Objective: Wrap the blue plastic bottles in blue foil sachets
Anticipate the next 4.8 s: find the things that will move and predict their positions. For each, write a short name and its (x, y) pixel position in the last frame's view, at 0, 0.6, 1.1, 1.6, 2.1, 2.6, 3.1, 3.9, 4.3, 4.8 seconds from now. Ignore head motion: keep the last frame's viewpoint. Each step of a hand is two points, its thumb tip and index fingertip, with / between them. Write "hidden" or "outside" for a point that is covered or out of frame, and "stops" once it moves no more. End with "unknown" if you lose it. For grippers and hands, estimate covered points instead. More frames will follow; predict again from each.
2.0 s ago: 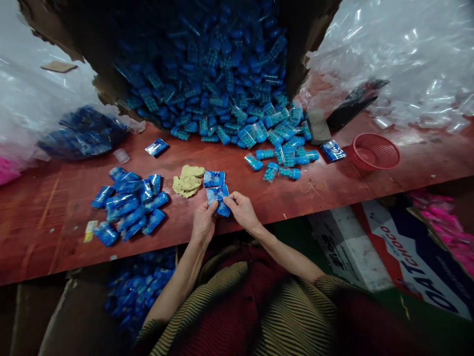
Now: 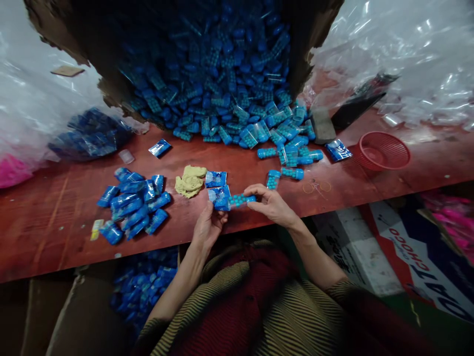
blue plastic bottle: (242, 200) (238, 203) (237, 202) (236, 202) (236, 205) (240, 199) (235, 200) (233, 202) (233, 203) (243, 193)
left hand: (213, 198)/(217, 205) (209, 198)/(213, 205) (207, 199)/(213, 204) (208, 199)/(214, 205) (207, 197)/(212, 201) (208, 198)/(214, 202) (210, 195)/(217, 204) (209, 197)/(215, 199) stops
right hand: (248, 204)/(243, 197) (248, 205)/(240, 200) (246, 206)/(239, 199) (242, 209)/(238, 200) (243, 213)/(240, 205) (249, 207)/(248, 200) (243, 212)/(242, 203) (241, 213)/(239, 205) (241, 213)/(239, 205) (248, 200)/(248, 194)

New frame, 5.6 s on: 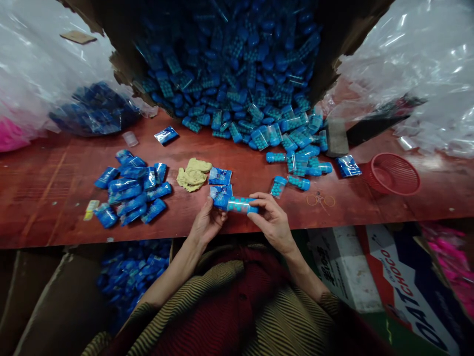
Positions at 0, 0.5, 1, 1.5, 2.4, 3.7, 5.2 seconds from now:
blue foil sachet: (221, 201) (226, 203) (230, 209) (231, 213) hidden hidden hidden
blue plastic bottle: (242, 205) (237, 206) (232, 210) (232, 214) hidden hidden hidden
crumpled yellow cloth: (193, 174) (193, 174) (193, 174) (193, 174) (193, 174) (197, 168) (219, 171)
left hand: (214, 194)/(217, 199) (218, 196)/(222, 198) (223, 198)/(226, 197) (231, 207)/(237, 202) (102, 188)/(137, 175) (205, 172)/(198, 165) (213, 170)/(212, 163)
right hand: (250, 213)/(248, 207) (243, 216)/(242, 208) (234, 214)/(233, 203) (233, 229)/(228, 194) (236, 199)/(232, 190) (210, 190)/(210, 172) (226, 169)/(222, 168)

